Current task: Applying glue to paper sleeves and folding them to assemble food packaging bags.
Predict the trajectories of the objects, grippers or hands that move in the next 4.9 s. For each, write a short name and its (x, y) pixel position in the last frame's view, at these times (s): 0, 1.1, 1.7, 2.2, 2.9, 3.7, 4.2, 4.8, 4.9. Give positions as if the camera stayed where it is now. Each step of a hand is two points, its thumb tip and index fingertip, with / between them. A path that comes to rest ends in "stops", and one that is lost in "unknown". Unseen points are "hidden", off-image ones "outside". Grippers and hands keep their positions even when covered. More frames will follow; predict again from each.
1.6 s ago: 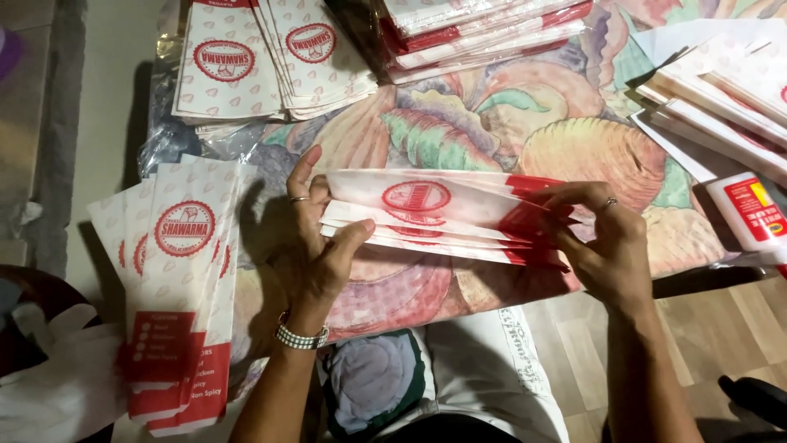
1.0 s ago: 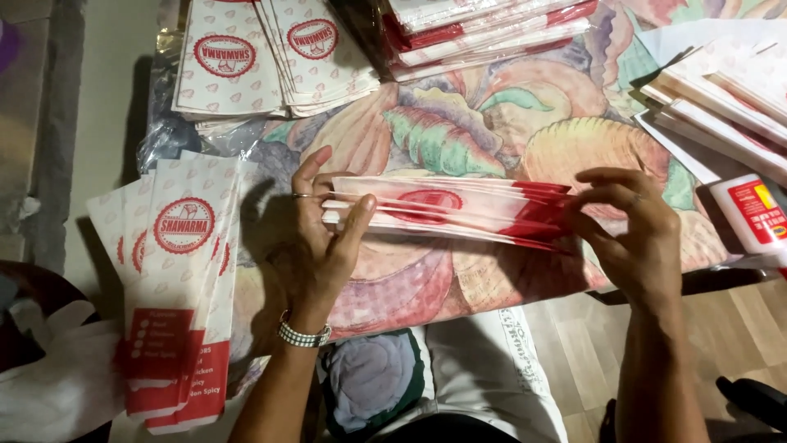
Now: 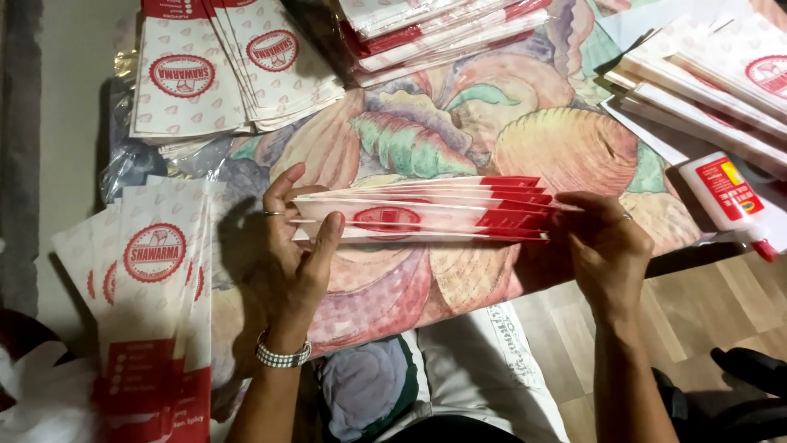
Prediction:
stack of red and white paper sleeves: (421, 212) (421, 222) (423, 220) (421, 221) (426, 214) (410, 257) (404, 255) stops
left hand: (335, 216)/(300, 172) (337, 226)/(302, 173) (337, 226)/(302, 171) (339, 223)/(302, 173) (342, 218)/(312, 177) (338, 278)/(301, 206) (343, 269)/(300, 207) stops
right hand: (552, 217)/(563, 200) (561, 234)/(551, 222) (535, 235)/(538, 217) (568, 238)/(559, 219) (531, 284)/(570, 158) (538, 263)/(545, 184) (544, 248)/(543, 238) (544, 239)/(544, 226) (541, 239)/(541, 224)

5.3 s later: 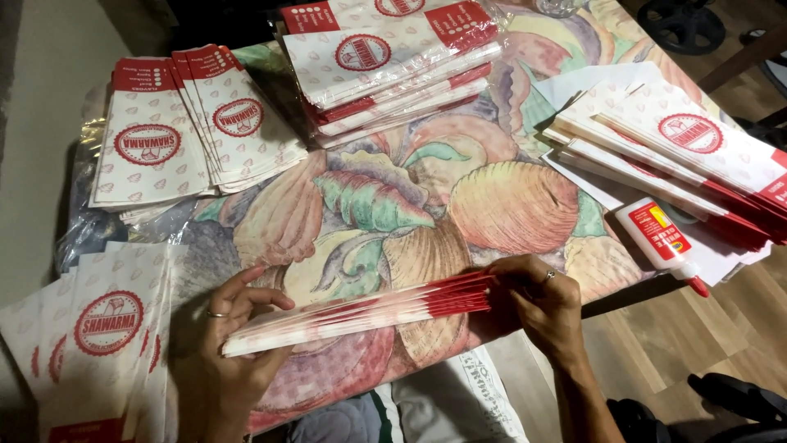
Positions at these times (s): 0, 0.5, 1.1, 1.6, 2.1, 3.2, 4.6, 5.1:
right hand: (497, 283)/(492, 272) (493, 291)/(488, 278) (486, 287)/(489, 275) (487, 279)/(475, 264) (483, 277)/(480, 266) (489, 282)/(480, 261) (502, 282)/(479, 266) (495, 273)/(485, 260)

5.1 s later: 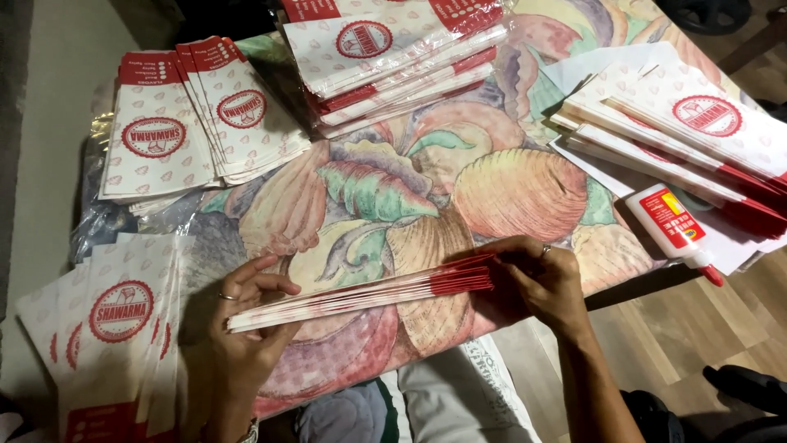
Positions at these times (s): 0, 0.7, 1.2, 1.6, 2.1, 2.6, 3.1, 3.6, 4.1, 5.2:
stack of red and white paper sleeves: (362, 295) (362, 295) (362, 296) (364, 289) (369, 314) (377, 313) (380, 372) hidden hidden (394, 439)
left hand: (307, 311)/(271, 260) (308, 310)/(272, 261) (307, 309)/(273, 260) (304, 300)/(274, 262) (311, 334)/(282, 285) (321, 334)/(297, 289) (298, 409)/(266, 349) (427, 432)/outside outside (351, 420)/(351, 412)
right hand: (498, 263)/(488, 250) (489, 272)/(485, 261) (488, 274)/(487, 254) (485, 302)/(481, 261) (485, 292)/(483, 284) (482, 292)/(481, 277) (513, 337)/(519, 282) outside/(439, 432) outside/(448, 426) (454, 412)/(455, 394)

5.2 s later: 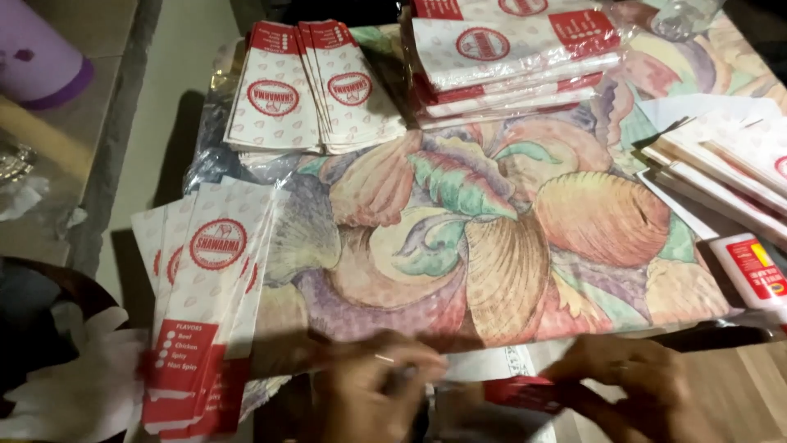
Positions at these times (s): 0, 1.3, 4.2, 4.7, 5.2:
stack of red and white paper sleeves: (486, 400) (442, 309) (246, 275) (273, 278) (278, 281)
red and white shawarma paper sleeve: hidden hidden (303, 260) (363, 242) (441, 237)
left hand: (454, 371)/(453, 365) (367, 326)/(345, 285) (317, 275)/(271, 239) (359, 292)/(344, 237) (449, 323)/(445, 310)
right hand: (540, 391)/(544, 375) (584, 304)/(580, 295) (609, 251)/(569, 221) (402, 332)/(387, 295) (492, 334)/(481, 318)

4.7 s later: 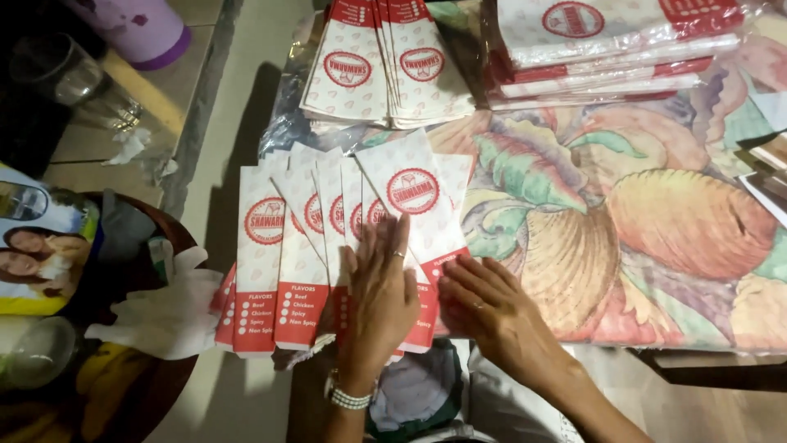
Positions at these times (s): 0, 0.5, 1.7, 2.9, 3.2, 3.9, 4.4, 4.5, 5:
red and white shawarma paper sleeve: (422, 221) (502, 226) (504, 229) (499, 231) (502, 229) (729, 227) stops
red and white shawarma paper sleeve: hidden (424, 233) (424, 233) (424, 233) (424, 233) (529, 227) (580, 224) (581, 223) (573, 227)
left hand: (410, 271)/(403, 214) (500, 314)/(498, 300) (504, 334)/(507, 331) (485, 325)/(496, 315) (490, 322)/(500, 323) (513, 302)/(546, 273) (550, 316)/(555, 302) (566, 329)/(561, 315) (558, 339)/(557, 329)
right hand: (450, 316)/(440, 276) (546, 331)/(537, 314) (530, 339)/(530, 329) (527, 328)/(524, 319) (507, 323)/(501, 294) (742, 323)/(736, 293) (652, 333)/(651, 321) (606, 339)/(603, 322) (579, 342)/(580, 325)

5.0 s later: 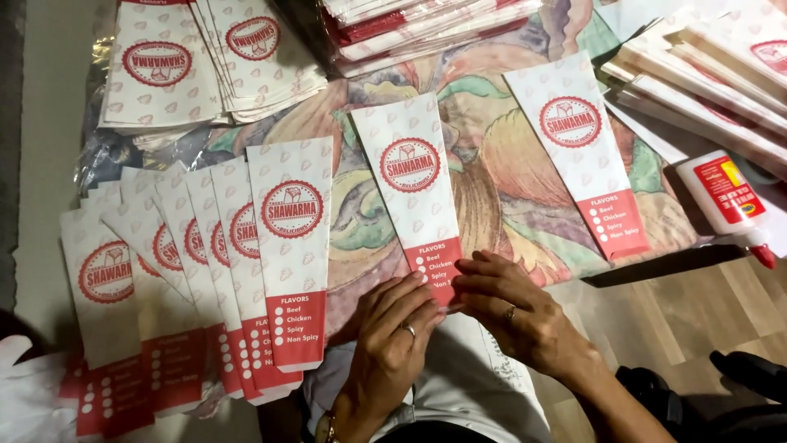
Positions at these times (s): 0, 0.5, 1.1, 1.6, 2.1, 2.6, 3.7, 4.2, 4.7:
red and white shawarma paper sleeve: (583, 158) (583, 158) (583, 158) (600, 149) (606, 149) (607, 149) (580, 159) stops
red and white shawarma paper sleeve: (417, 201) (417, 201) (425, 200) (540, 167) (545, 164) (548, 165) (527, 171) stops
red and white shawarma paper sleeve: (294, 251) (294, 251) (294, 251) (294, 251) (294, 251) (294, 251) (388, 208) stops
left hand: (446, 313)/(441, 304) (433, 297)/(434, 288) (432, 307)/(433, 261) (544, 267)/(553, 229) (562, 269)/(560, 227) (562, 265)/(562, 230) (413, 267)/(400, 238) (415, 325)/(406, 309) (408, 308)/(402, 307)
right hand: (460, 314)/(455, 298) (454, 301)/(457, 293) (549, 259)/(543, 244) (617, 249)/(629, 221) (612, 250)/(623, 225) (611, 255)/(626, 227) (437, 316)/(428, 297) (426, 327)/(421, 310) (425, 316)/(426, 312)

